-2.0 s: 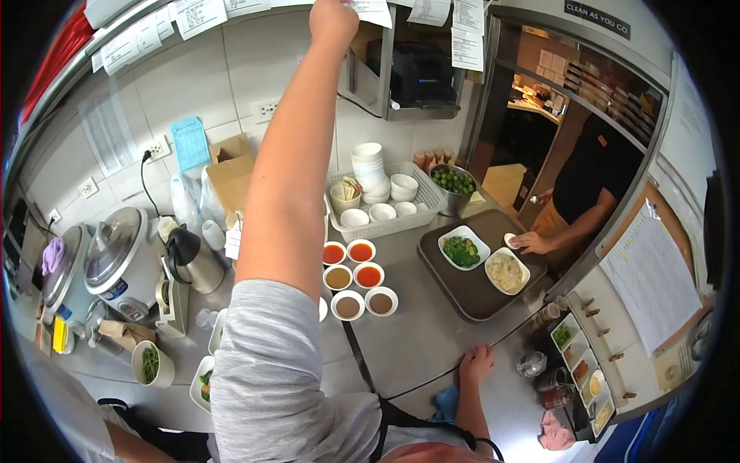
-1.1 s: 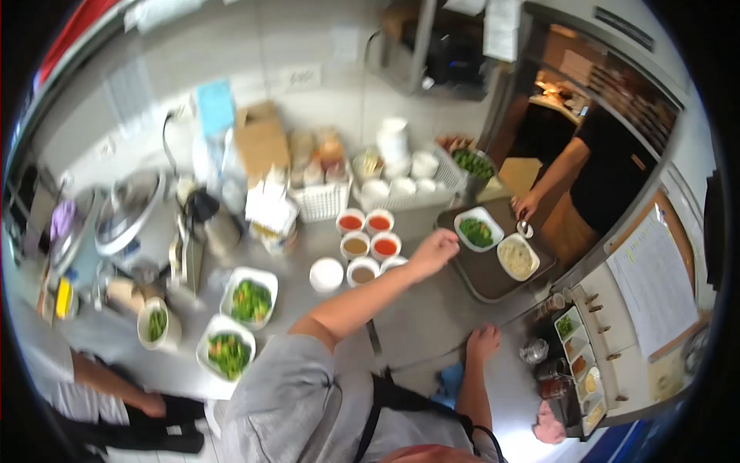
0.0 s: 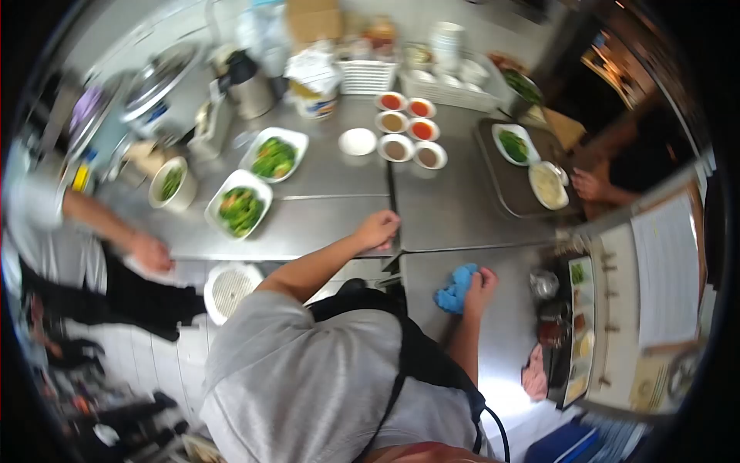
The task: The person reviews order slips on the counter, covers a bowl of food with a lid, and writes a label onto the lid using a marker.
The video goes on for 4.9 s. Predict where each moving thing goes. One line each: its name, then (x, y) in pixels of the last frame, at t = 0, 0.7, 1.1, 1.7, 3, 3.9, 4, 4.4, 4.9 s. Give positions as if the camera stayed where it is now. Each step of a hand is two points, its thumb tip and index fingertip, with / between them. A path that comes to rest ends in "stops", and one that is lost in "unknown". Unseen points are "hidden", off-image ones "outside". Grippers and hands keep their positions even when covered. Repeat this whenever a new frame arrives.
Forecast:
blue cleaning cloth: (456, 289) (459, 284) (408, 244) (312, 182) (322, 193) (444, 224) (461, 255) (455, 303) (431, 295)
square white bowl of broccoli: (239, 206) (236, 208) (224, 182) (224, 172) stops
round paper tub of green beans: (172, 184) (172, 184) (172, 184) (172, 184) (176, 209) stops
left hand: (398, 223)/(399, 223) (243, 231)/(248, 232) (213, 202)/(226, 205) (180, 202)/(198, 211) (158, 218)/(158, 219) (435, 243)/(447, 229) (446, 274)/(460, 263) (445, 311)/(454, 305) (408, 306)/(417, 295)
right hand: (477, 275)/(483, 269) (460, 279)/(469, 273) (416, 222)/(424, 220) (314, 184)/(320, 171) (400, 189)/(351, 186) (474, 352)/(441, 318) (479, 362)/(448, 327) (496, 351)/(460, 323) (427, 282)/(408, 280)

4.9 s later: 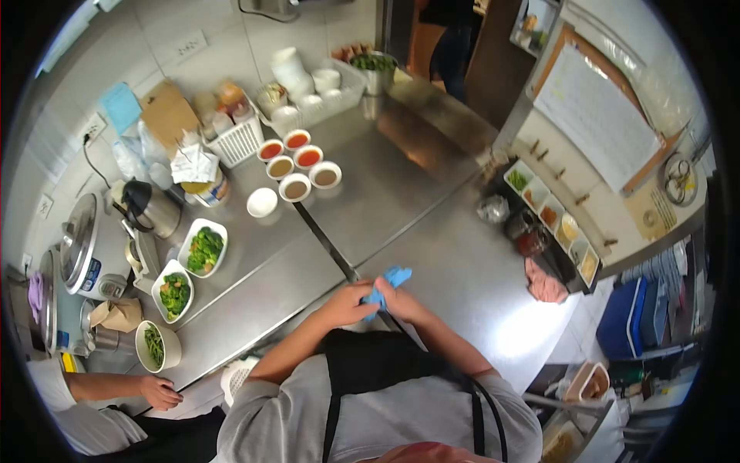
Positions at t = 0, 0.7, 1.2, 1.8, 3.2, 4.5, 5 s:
blue cleaning cloth: (386, 288) (349, 292) (336, 323) (287, 288) (219, 295) (270, 272) (275, 286)
round paper tub of green beans: (156, 345) (156, 345) (156, 345) (156, 345) (247, 313) (234, 286) (233, 280)
left hand: (376, 309)/(379, 295) (326, 274)/(324, 274) (339, 302)/(334, 295) (153, 345)/(140, 354) (225, 307)/(229, 294) (219, 299)/(228, 292) (230, 296)/(228, 288)
right hand: (377, 280)/(363, 288) (367, 302)/(361, 288) (349, 288)/(347, 288) (286, 257)/(274, 242) (224, 289)/(216, 287) (267, 272)/(258, 270) (269, 283)/(263, 278)

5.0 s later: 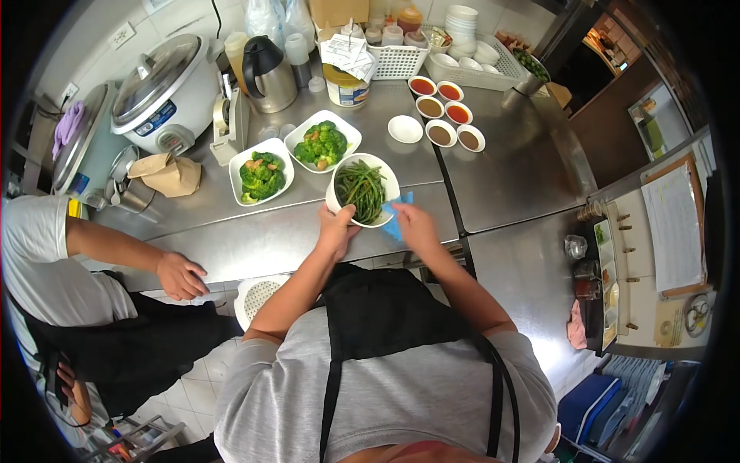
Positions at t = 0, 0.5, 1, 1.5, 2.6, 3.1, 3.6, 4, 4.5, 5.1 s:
blue cleaning cloth: (398, 216) (416, 200) (402, 220) (402, 228) (412, 197) stops
round paper tub of green beans: (363, 191) (369, 202) (365, 195) (364, 204) (364, 173) stops
white bowl of orange chicken: hidden hidden hidden (119, 255) (119, 255) (169, 219) (223, 200) (520, 117) (570, 168) (576, 167)
white bowl of orange chicken: hidden hidden hidden (88, 261) (88, 261) (125, 222) (159, 241) (174, 183) (494, 75) (544, 134)
left hand: (355, 206)/(347, 196) (346, 197)/(346, 192) (342, 164)/(340, 165) (337, 181)/(344, 179) (171, 257)/(183, 256) (148, 242)/(152, 242) (156, 262)/(159, 259) (148, 221)/(148, 210) (447, 76)/(450, 78) (534, 133)/(528, 131)
right hand: (400, 212)/(395, 205) (421, 169)/(418, 165) (391, 176)/(390, 168) (397, 195)/(392, 188) (300, 190)/(294, 191) (202, 245)/(210, 235) (258, 231)/(249, 214) (509, 162)/(501, 148) (560, 188)/(559, 182) (567, 174)/(567, 175)

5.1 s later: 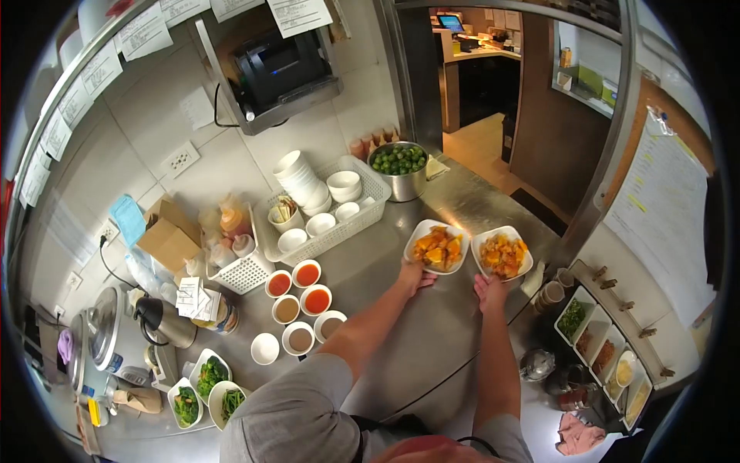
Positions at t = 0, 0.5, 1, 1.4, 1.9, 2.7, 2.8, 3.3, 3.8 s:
long printed order slip: (299, 14) (304, 15) (412, 118) (437, 309) (420, 349) (412, 348) stops
left hand: (421, 259)/(418, 256) outside (387, 159)/(395, 153) (406, 338)/(417, 334) (400, 346)/(404, 329) (401, 347)/(401, 331) (401, 347)/(401, 331) (393, 340)/(390, 326) (396, 343)/(394, 340)
right hand: (491, 276)/(497, 272) (481, 296)/(490, 290) (488, 293)/(484, 287) (452, 318)/(461, 306) (428, 337)/(435, 325) (425, 339)/(423, 336) (436, 341)/(434, 338) (430, 351)/(426, 346) (430, 351)/(426, 346)

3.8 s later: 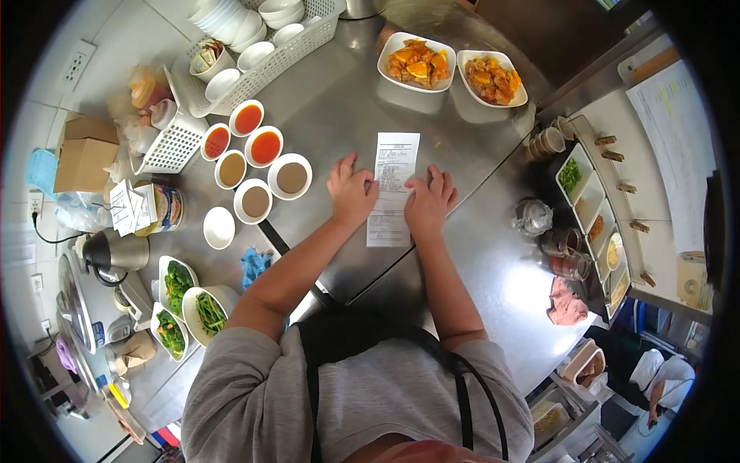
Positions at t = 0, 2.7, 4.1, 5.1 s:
blue cleaning cloth: (256, 266) (256, 266) (262, 324) (264, 310)
right hand: (417, 192)/(412, 187) (422, 201)/(423, 176) (226, 314)/(227, 298) (337, 360)/(344, 349)

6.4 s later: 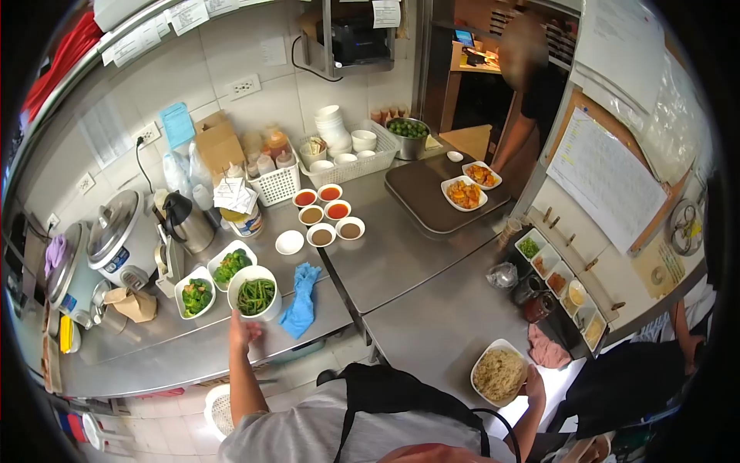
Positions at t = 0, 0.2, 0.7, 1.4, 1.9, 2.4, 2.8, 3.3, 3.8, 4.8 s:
square white bowl of broccoli: (195, 295) (195, 295) (195, 295) (195, 295) (195, 295) (195, 295) (195, 295) (195, 295) (195, 295) (362, 283)
white bowl of fried rice: (499, 373) (500, 373) (493, 360) (498, 345) (498, 345) (498, 345) (499, 345) (494, 346) (497, 346) (486, 313)
left hand: (234, 310)/(243, 312) (236, 306)/(245, 308) (228, 313)/(240, 316) (213, 321)/(220, 321) (219, 318)/(225, 319) (221, 317)/(226, 317) (223, 317)/(229, 317) (200, 313)/(206, 322) (202, 306)/(202, 304) (342, 305)/(343, 293)
right hand: (532, 365)/(523, 368) (531, 365)/(521, 368) (526, 359)/(515, 360) (524, 359)/(511, 359) (524, 359)/(512, 359) (524, 359)/(513, 358) (525, 358)/(513, 358) (524, 356)/(512, 357) (525, 357)/(513, 357) (485, 334)/(482, 331)

